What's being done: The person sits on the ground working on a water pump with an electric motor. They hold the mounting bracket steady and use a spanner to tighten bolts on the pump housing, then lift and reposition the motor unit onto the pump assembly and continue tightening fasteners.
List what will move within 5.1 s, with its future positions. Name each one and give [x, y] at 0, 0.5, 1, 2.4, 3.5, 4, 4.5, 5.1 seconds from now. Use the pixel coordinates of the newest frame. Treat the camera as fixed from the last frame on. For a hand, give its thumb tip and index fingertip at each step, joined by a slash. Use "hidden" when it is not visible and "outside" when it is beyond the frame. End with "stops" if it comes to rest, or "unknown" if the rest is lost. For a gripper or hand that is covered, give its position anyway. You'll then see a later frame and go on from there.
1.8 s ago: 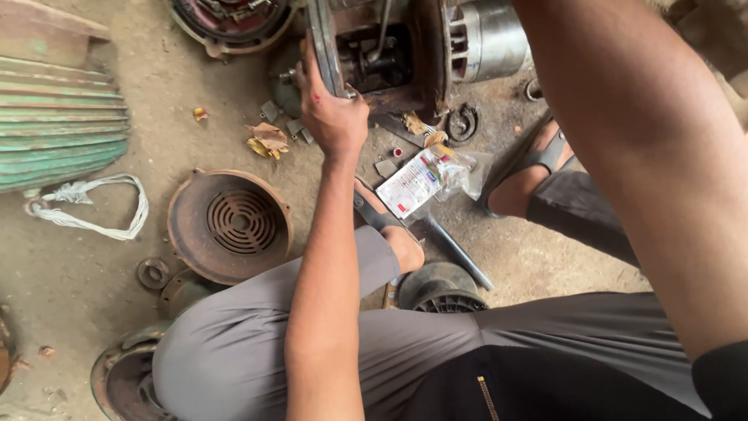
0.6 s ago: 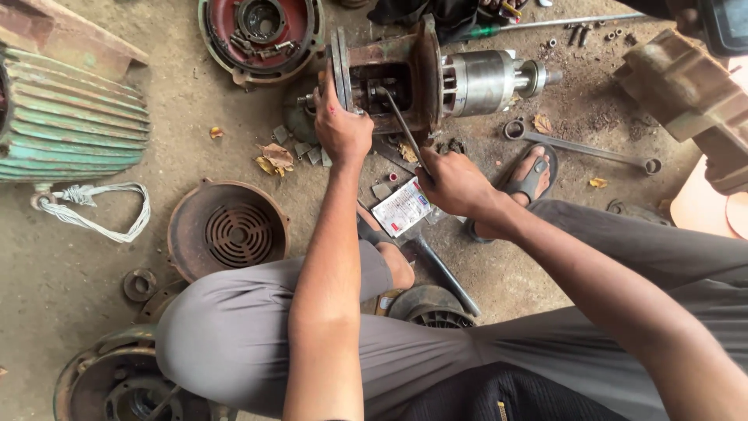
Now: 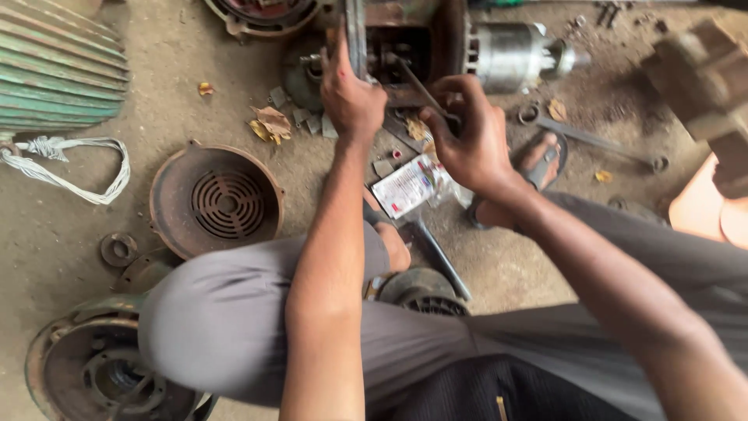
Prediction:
pump bracket with motor rotor and shaft: [450, 49] [446, 54] [453, 53] [443, 64] [449, 64] [448, 64] [445, 66] [448, 60]
offset ring spanner: [428, 96] hidden hidden [420, 107] [431, 98] [435, 94] [413, 116] [422, 97]
left hand: [371, 72]/[340, 16] [382, 83]/[340, 23] [381, 86]/[342, 20] [370, 82]/[333, 26] [381, 75]/[343, 23] [370, 80]/[338, 28] [362, 85]/[330, 20] [370, 76]/[337, 25]

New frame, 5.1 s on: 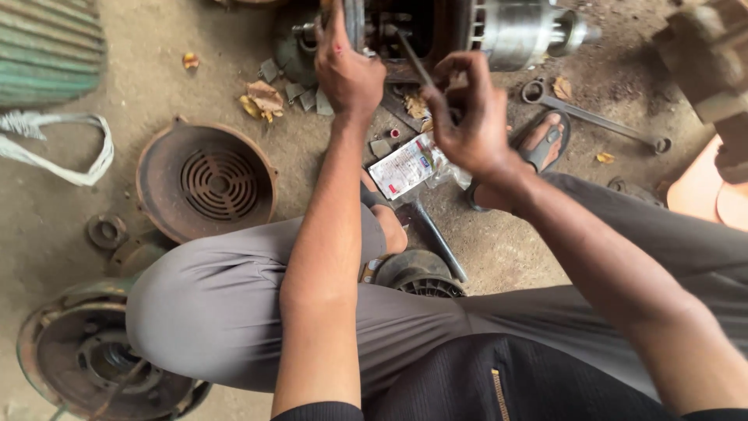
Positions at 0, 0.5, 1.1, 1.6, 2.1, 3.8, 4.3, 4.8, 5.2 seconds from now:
pump bracket with motor rotor and shaft: [450, 32] [450, 35] [451, 41] [446, 40] [452, 38] [455, 28] [447, 25] [444, 31] [433, 38]
offset ring spanner: [423, 72] hidden hidden [427, 85] [414, 92] outside [468, 179] [464, 187] [464, 187]
left hand: [367, 48]/outside [374, 55]/outside [373, 56]/[335, 0] [360, 55]/outside [361, 51]/outside [367, 56]/outside [393, 47]/outside outside outside

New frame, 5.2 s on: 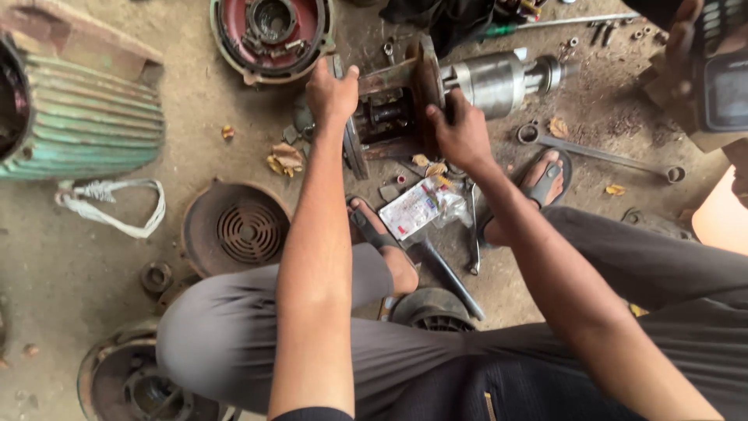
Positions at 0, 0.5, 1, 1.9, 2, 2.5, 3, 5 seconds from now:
pump bracket with motor rotor and shaft: [428, 98] [421, 114] [423, 124] [434, 117] [434, 118] [422, 93] [425, 94] [439, 117]
left hand: [358, 62]/[327, 51] [347, 109]/[314, 97] [353, 126]/[317, 110] [367, 73]/[340, 44] [367, 73]/[339, 42] [354, 101]/[315, 79] [362, 119]/[321, 102] [388, 69]/[369, 51]
right hand: [431, 109]/[444, 108] [426, 145]/[444, 140] [433, 66]/[449, 93] [433, 69]/[446, 79] [430, 69]/[445, 74] [411, 66]/[428, 65] [425, 83]/[440, 79] [441, 71]/[447, 72]

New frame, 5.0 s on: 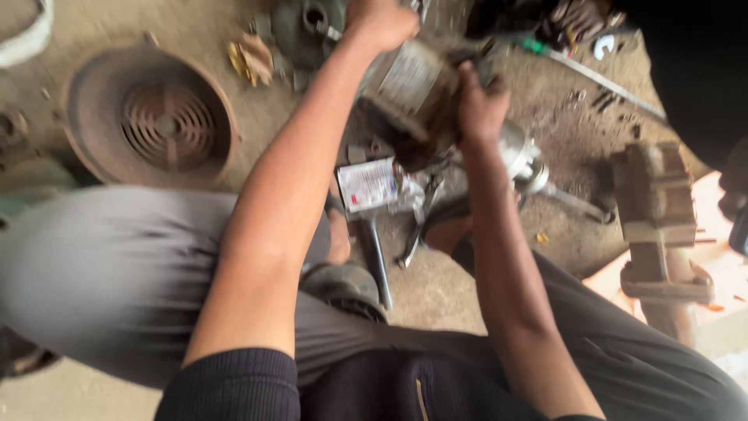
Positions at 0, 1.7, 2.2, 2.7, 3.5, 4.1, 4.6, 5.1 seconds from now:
pump bracket with motor rotor and shaft: [442, 105] hidden hidden [429, 91] [445, 82] [459, 54] [456, 77] [427, 95]

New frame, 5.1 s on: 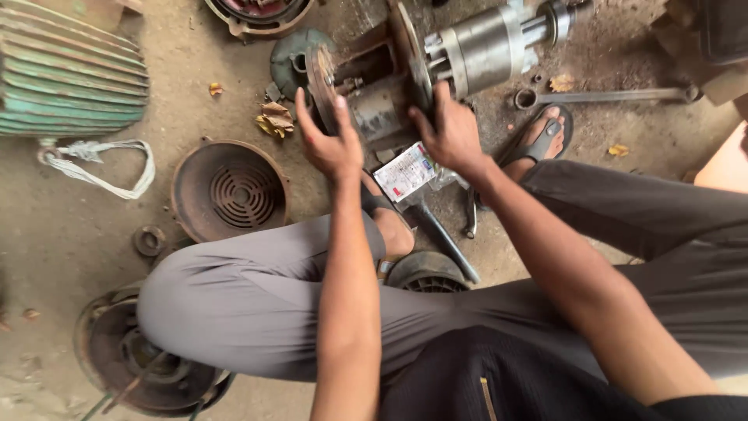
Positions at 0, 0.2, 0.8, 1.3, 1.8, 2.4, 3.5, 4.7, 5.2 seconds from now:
pump bracket with motor rotor and shaft: [415, 72] [422, 86] [436, 102] [431, 98] [426, 85] [402, 85] [403, 93] [425, 107] [426, 89]
left hand: [342, 99]/[302, 88] [347, 100]/[311, 86] [373, 133]/[334, 119] [354, 118]/[318, 88] [348, 86]/[312, 60] [328, 99]/[297, 70] [361, 108]/[323, 103] [332, 78]/[315, 73] [334, 69]/[319, 63]
right hand: [413, 113]/[433, 89] [418, 130]/[439, 112] [436, 162]/[460, 126] [422, 164]/[449, 124] [413, 135]/[437, 107] [381, 118]/[411, 86] unknown

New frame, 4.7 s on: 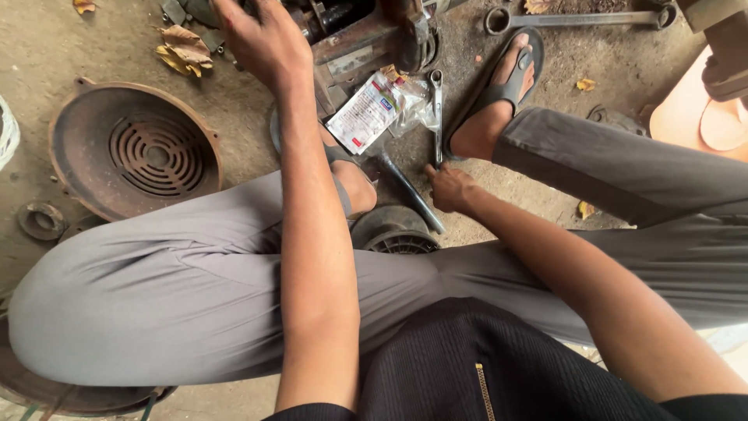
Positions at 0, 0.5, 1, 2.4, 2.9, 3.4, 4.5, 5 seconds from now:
pump bracket with motor rotor and shaft: [380, 29] [381, 3] outside outside outside outside outside outside
offset ring spanner: [437, 119] [437, 119] [431, 127] outside outside [307, 33] hidden hidden
right hand: [435, 193]/[430, 165] [431, 140]/[430, 132] [427, 98]/[443, 92] [480, 10]/outside [432, 61]/[437, 53] [406, 47]/[427, 48] unknown

